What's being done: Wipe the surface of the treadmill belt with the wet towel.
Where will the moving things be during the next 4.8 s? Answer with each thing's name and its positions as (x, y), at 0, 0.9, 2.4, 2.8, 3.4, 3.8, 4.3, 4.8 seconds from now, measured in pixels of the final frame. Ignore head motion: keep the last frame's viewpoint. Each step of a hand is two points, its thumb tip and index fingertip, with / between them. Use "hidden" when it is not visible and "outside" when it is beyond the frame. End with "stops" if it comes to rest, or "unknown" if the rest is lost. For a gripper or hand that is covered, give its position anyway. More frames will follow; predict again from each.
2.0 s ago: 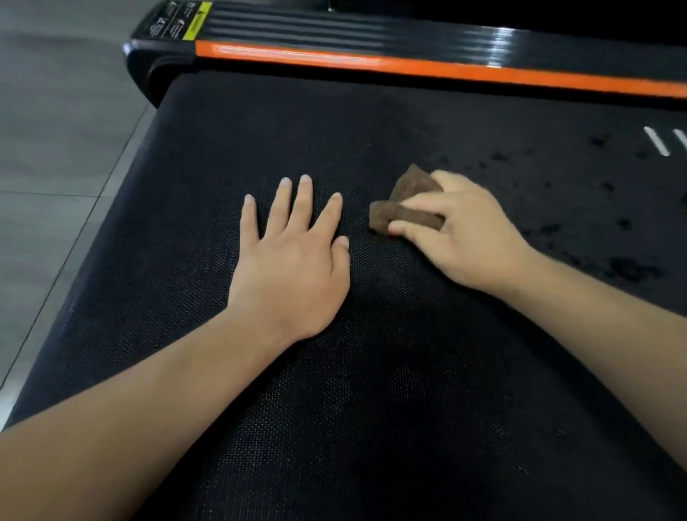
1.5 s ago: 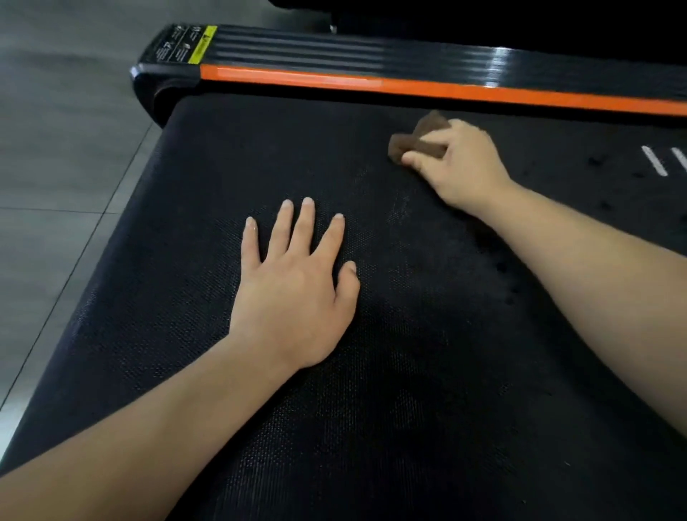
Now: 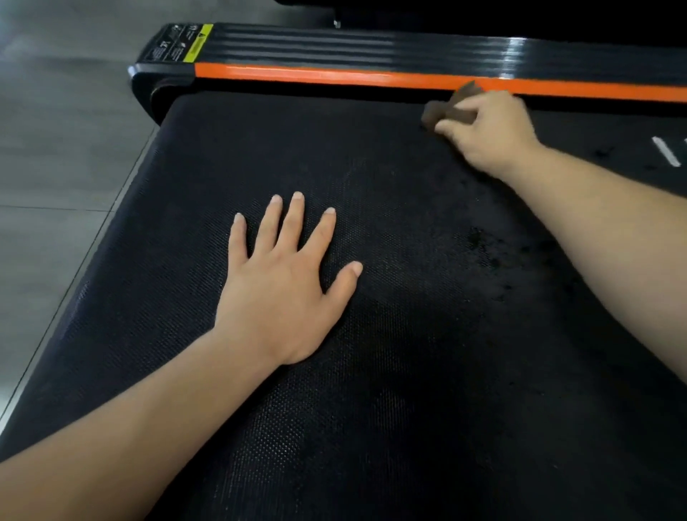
brown towel: (450, 110) (468, 122) (503, 218) (511, 293) (500, 411) outside (607, 393) (562, 394)
left hand: (357, 261)/(330, 206) (404, 304)/(374, 242) (389, 301)/(369, 243) (384, 302)/(371, 248) (392, 348)/(384, 284) (393, 350)/(381, 288) (438, 316)/(422, 264) (458, 325)/(433, 263)
right hand: (432, 128)/(444, 139) (446, 138)/(457, 147) (475, 230)/(475, 219) (483, 314)/(481, 292) (492, 444)/(472, 410) outside (573, 422)/(556, 397) (555, 429)/(526, 385)

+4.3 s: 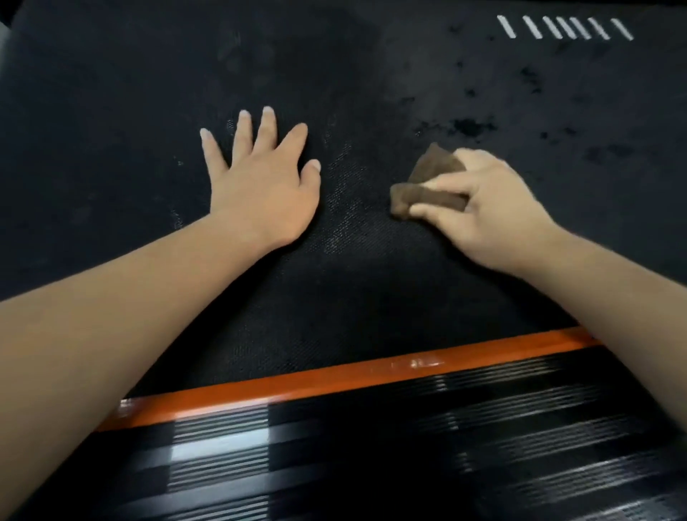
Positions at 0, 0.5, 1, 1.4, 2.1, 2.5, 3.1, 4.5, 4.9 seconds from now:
brown towel: (427, 183) (401, 195) (394, 133) (384, 97) (382, 71) (371, 31) outside (430, 0) (446, 22)
left hand: (310, 160)/(297, 125) (323, 159)/(305, 121) (324, 161)/(305, 124) (323, 140)/(310, 109) (363, 117)/(324, 84) (366, 102)/(326, 71) (367, 101)/(325, 69) (368, 104)/(334, 73) (367, 105)/(334, 77)
right hand: (406, 208)/(401, 202) (394, 216)/(379, 197) (386, 156)/(370, 147) (373, 120)/(364, 115) (373, 96)/(358, 87) (362, 60)/(351, 56) outside/(344, 10) (413, 8)/(421, 20) (428, 29)/(429, 31)

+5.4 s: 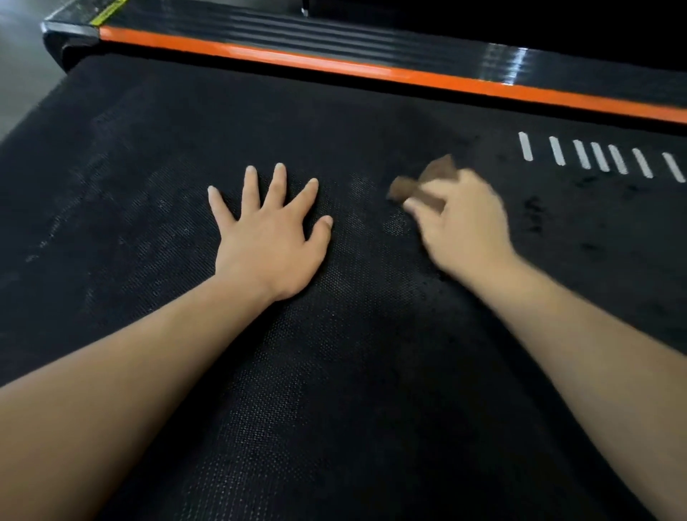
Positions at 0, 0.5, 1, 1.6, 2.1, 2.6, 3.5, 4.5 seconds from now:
brown towel: (424, 184) (379, 319) (400, 374) (443, 405) (477, 466) (487, 322) (469, 210) (473, 125)
left hand: (326, 216)/(312, 177) (325, 219)/(308, 181) (326, 300)/(316, 247) (322, 305)/(317, 253) (331, 288)/(322, 250) (377, 268)/(364, 230) (386, 235)/(364, 198) (422, 220)/(402, 173)
right hand: (403, 197)/(406, 188) (365, 340)/(358, 318) (389, 407)/(375, 373) (427, 432)/(406, 401) (474, 496)/(443, 467) (468, 346)/(456, 325) (445, 226)/(440, 210) (454, 138)/(458, 144)

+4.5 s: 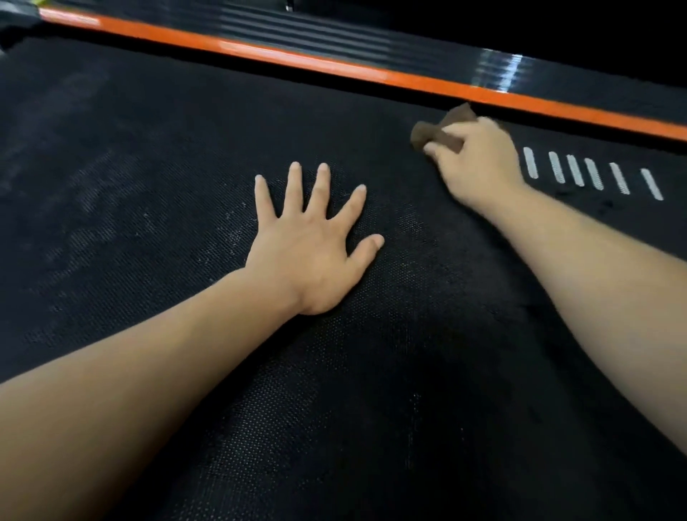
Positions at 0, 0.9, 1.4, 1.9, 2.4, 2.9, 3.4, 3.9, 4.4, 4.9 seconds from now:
brown towel: (441, 130) (456, 99) (442, 128) (477, 160) (518, 169) (465, 271) (479, 369) (542, 348) (579, 468) outside
left hand: (378, 233)/(361, 180) (379, 232)/(362, 179) (379, 232)/(361, 181) (379, 235)/(359, 183) (373, 236)/(356, 184) (368, 234)/(357, 198) (395, 306)/(381, 245) (394, 307)/(382, 249) (405, 315)/(390, 259) (435, 309)/(417, 263)
right hand: (420, 144)/(426, 151) (442, 106)/(451, 120) (425, 144)/(423, 148) (458, 179)/(458, 179) (494, 171)/(496, 173) (444, 287)/(436, 265) (459, 405)/(437, 367) (513, 368)/(496, 342) (563, 503)/(537, 462) outside

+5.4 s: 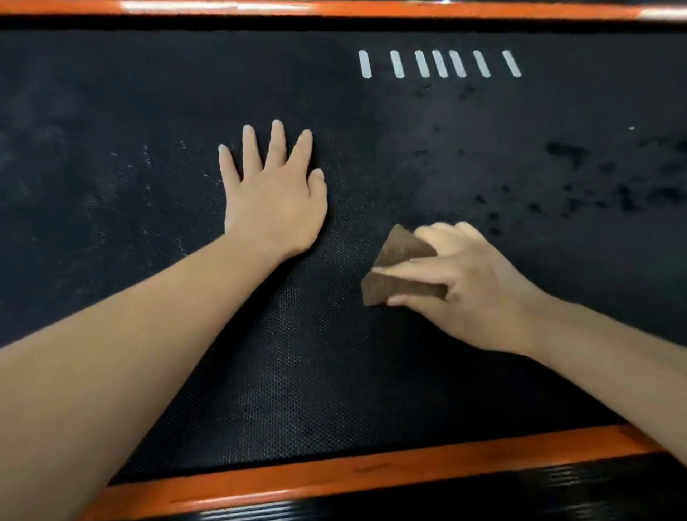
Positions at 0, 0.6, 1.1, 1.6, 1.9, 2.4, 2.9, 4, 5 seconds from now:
brown towel: (398, 267) (394, 94) (376, 60) (347, 44) (357, 37) (410, 20) (415, 40) (461, 89) (429, 234)
left hand: (313, 170)/(301, 131) (330, 168)/(307, 138) (345, 159)/(317, 120) (343, 158)/(316, 118) (343, 160)/(317, 119) (343, 159)/(317, 119) (345, 160)/(317, 122) (344, 163)/(317, 125) (340, 164)/(319, 129)
right hand: (388, 304)/(369, 281) (374, 105)/(375, 108) (358, 84)/(360, 91) (336, 64)/(341, 72) (346, 56)/(357, 70) (394, 27)/(404, 47) (399, 57)/(406, 68) (438, 97)/(444, 102) (409, 262)/(397, 243)

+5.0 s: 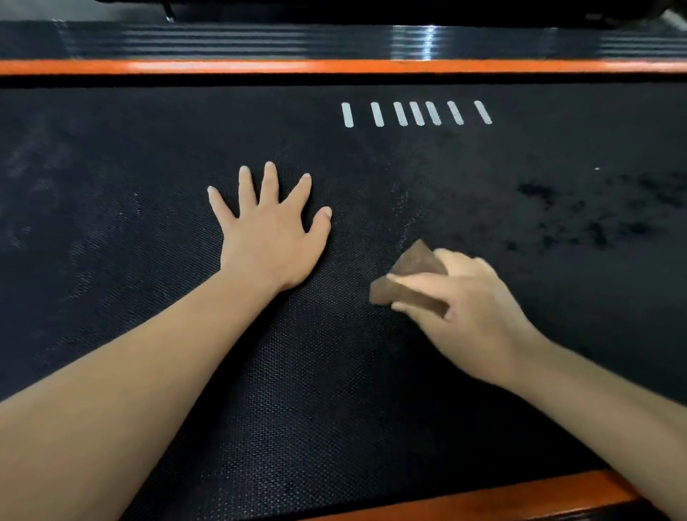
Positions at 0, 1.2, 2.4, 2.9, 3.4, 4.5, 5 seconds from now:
brown towel: (409, 277) (442, 398) (475, 274) (484, 159) (453, 152) (430, 79) (425, 93)
left hand: (324, 208)/(304, 175) (348, 260)/(330, 216) (386, 220)/(363, 186) (387, 220)/(366, 185) (389, 218)/(367, 182) (402, 192)/(372, 157) (403, 192)/(372, 159)
right hand: (390, 305)/(380, 285) (432, 447)/(406, 414) (466, 299)/(450, 281) (463, 167)/(463, 160) (431, 169)/(426, 158) (425, 82)/(431, 93) (413, 104)/(415, 109)

